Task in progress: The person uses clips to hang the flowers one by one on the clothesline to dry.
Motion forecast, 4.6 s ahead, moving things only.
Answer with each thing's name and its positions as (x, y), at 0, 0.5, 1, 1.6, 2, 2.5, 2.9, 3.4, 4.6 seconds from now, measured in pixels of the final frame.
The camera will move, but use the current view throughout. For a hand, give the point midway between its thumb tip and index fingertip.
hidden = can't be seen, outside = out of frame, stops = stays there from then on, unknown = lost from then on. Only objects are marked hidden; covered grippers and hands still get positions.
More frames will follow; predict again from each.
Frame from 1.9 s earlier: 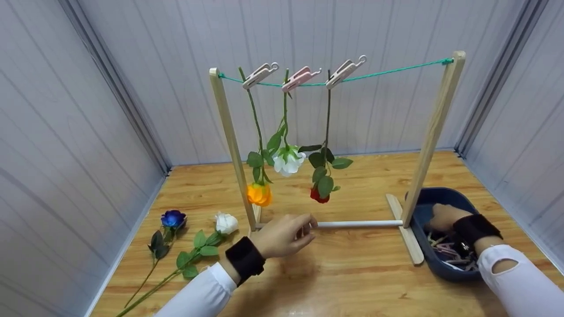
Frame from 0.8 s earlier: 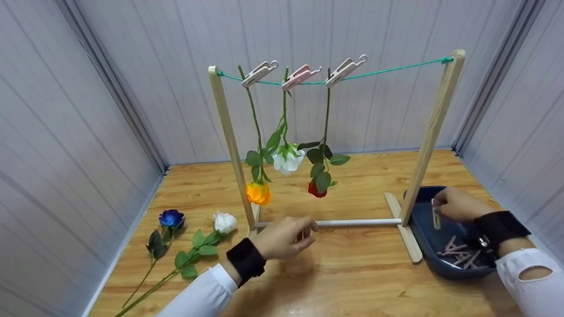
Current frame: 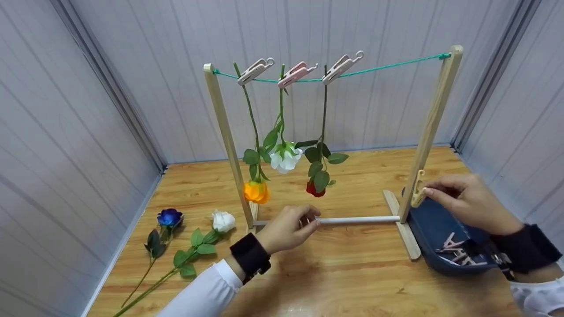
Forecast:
yellow clothes clip: (419, 192) (366, 215) (342, 217) (334, 220) (331, 233) (332, 233) (339, 234) (341, 234) (344, 238)
left hand: (318, 220) (333, 219) (340, 225) (323, 228) (323, 236) (312, 234) (273, 228) (219, 224) (176, 258)
right hand: (421, 190) (374, 215) (351, 220) (342, 217) (333, 231) (338, 234) (343, 237) (345, 239) (349, 243)

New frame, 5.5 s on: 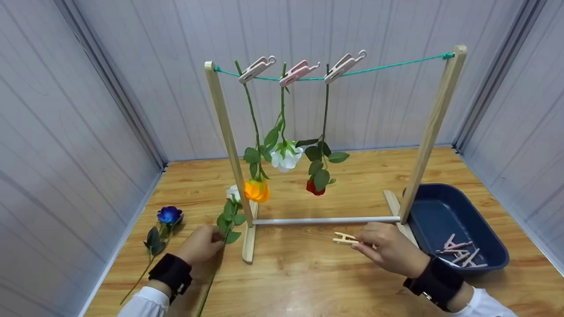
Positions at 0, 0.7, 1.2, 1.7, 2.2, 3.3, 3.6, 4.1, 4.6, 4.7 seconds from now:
white rose with leafy stem: (227, 228) (223, 226) (217, 215) (224, 207) (235, 212) (320, 200) (335, 190) (356, 179) (362, 164) (362, 161)
yellow clothes clip: (345, 239) (346, 239) (347, 237) (349, 237) (350, 229) (377, 171) (386, 151) (403, 109) (398, 79) (395, 72)
left hand: (221, 242) (219, 251) (226, 235) (229, 208) (234, 187) (321, 167) (338, 155) (360, 139) (366, 122) (366, 120)
right hand: (349, 243) (351, 244) (352, 243) (353, 243) (355, 235) (382, 177) (393, 153) (413, 112) (407, 75) (405, 70)

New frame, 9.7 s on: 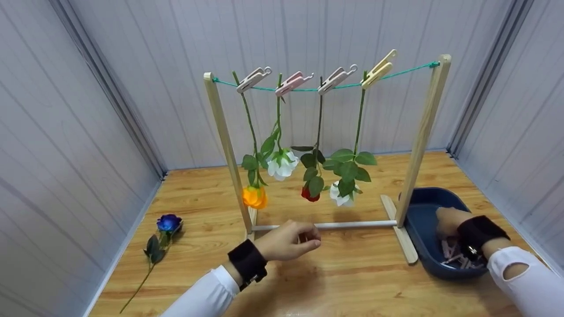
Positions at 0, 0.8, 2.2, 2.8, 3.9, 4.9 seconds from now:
blue rose with dark leaves: (159, 249) (159, 249) (159, 249) (159, 249) (159, 249) (162, 237)
pink clothes clip: hidden (436, 198) (347, 221) (340, 230) (340, 238) (348, 243)
left hand: (317, 243) (318, 238) (346, 226) (332, 236) (300, 245) (183, 246)
right hand: (441, 227) (431, 193) (354, 224) (339, 224) (344, 242) (352, 249)

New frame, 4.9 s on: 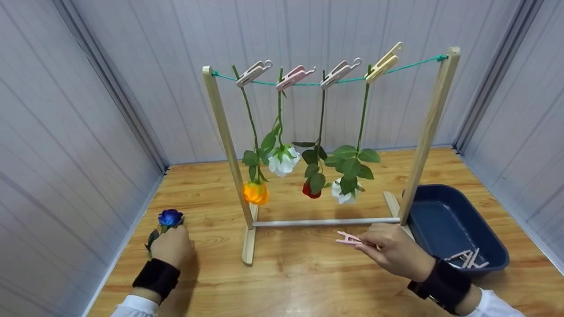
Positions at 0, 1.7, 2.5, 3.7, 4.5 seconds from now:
blue rose with dark leaves: (163, 232) hidden (205, 226) (201, 226) (204, 220)

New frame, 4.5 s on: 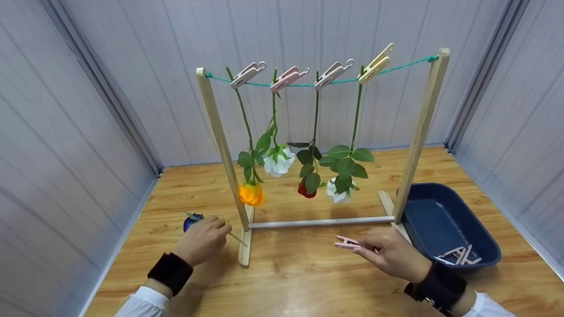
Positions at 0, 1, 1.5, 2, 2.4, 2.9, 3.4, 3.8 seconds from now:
blue rose with dark leaves: (199, 222) (265, 216) (294, 218) (330, 211) (348, 201) (371, 179) (380, 160) (382, 150)
pink clothes clip: (348, 243) (356, 232) (376, 201) (395, 161) (408, 128) (425, 90) (424, 66) (417, 57)
left hand: (223, 231) (267, 180) (303, 170) (339, 162) (360, 148) (384, 127) (393, 104) (393, 92)
right hand: (353, 249) (361, 238) (382, 209) (403, 165) (416, 134) (436, 94) (435, 66) (426, 53)

